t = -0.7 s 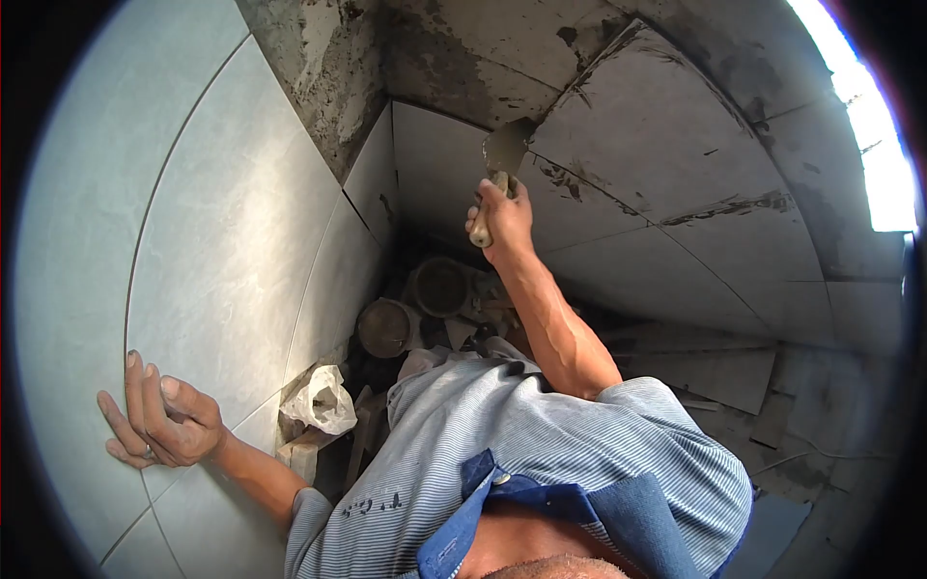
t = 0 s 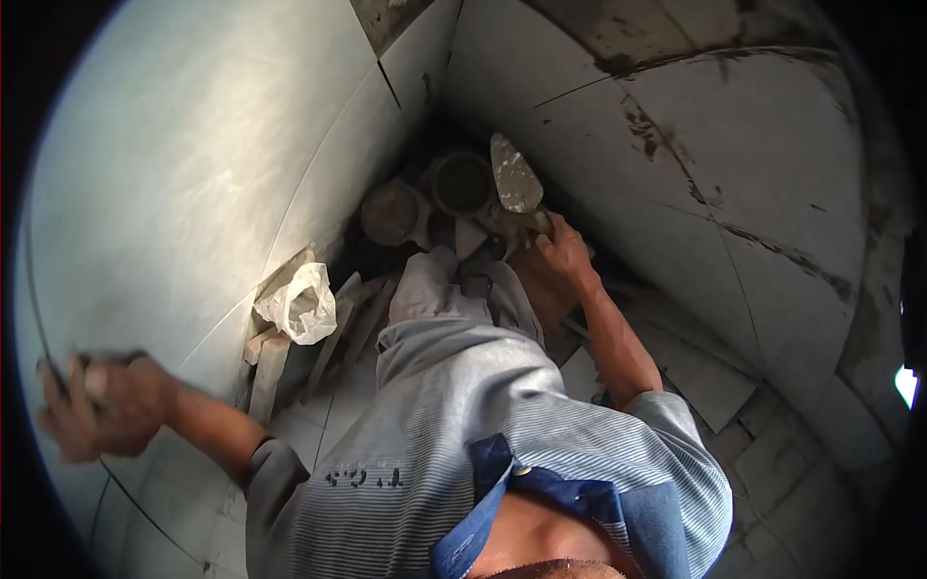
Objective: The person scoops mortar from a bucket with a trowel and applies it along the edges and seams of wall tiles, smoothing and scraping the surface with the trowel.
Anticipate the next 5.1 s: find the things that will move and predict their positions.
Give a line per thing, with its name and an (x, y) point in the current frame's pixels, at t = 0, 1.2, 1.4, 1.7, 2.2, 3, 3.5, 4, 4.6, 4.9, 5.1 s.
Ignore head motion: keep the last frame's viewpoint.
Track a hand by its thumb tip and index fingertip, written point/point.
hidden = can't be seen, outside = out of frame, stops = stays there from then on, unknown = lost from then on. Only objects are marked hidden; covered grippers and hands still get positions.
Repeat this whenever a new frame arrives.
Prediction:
pointed metal trowel with wooden handle: (521, 194) (494, 198) (491, 199) (613, 174) (737, 127) (679, 131) (649, 100) (652, 87) (629, 64) (612, 82) (578, 105)

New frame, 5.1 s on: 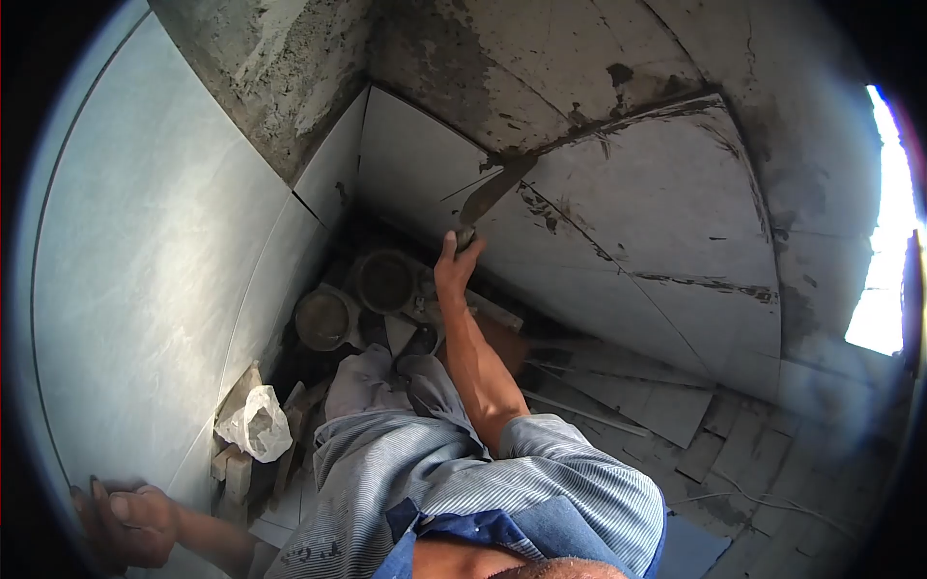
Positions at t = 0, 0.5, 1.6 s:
pointed metal trowel with wooden handle: (478, 204) (512, 177) (473, 226)
right hand: (454, 231)/(473, 226) (485, 201)/(506, 202) (468, 266)/(485, 257)

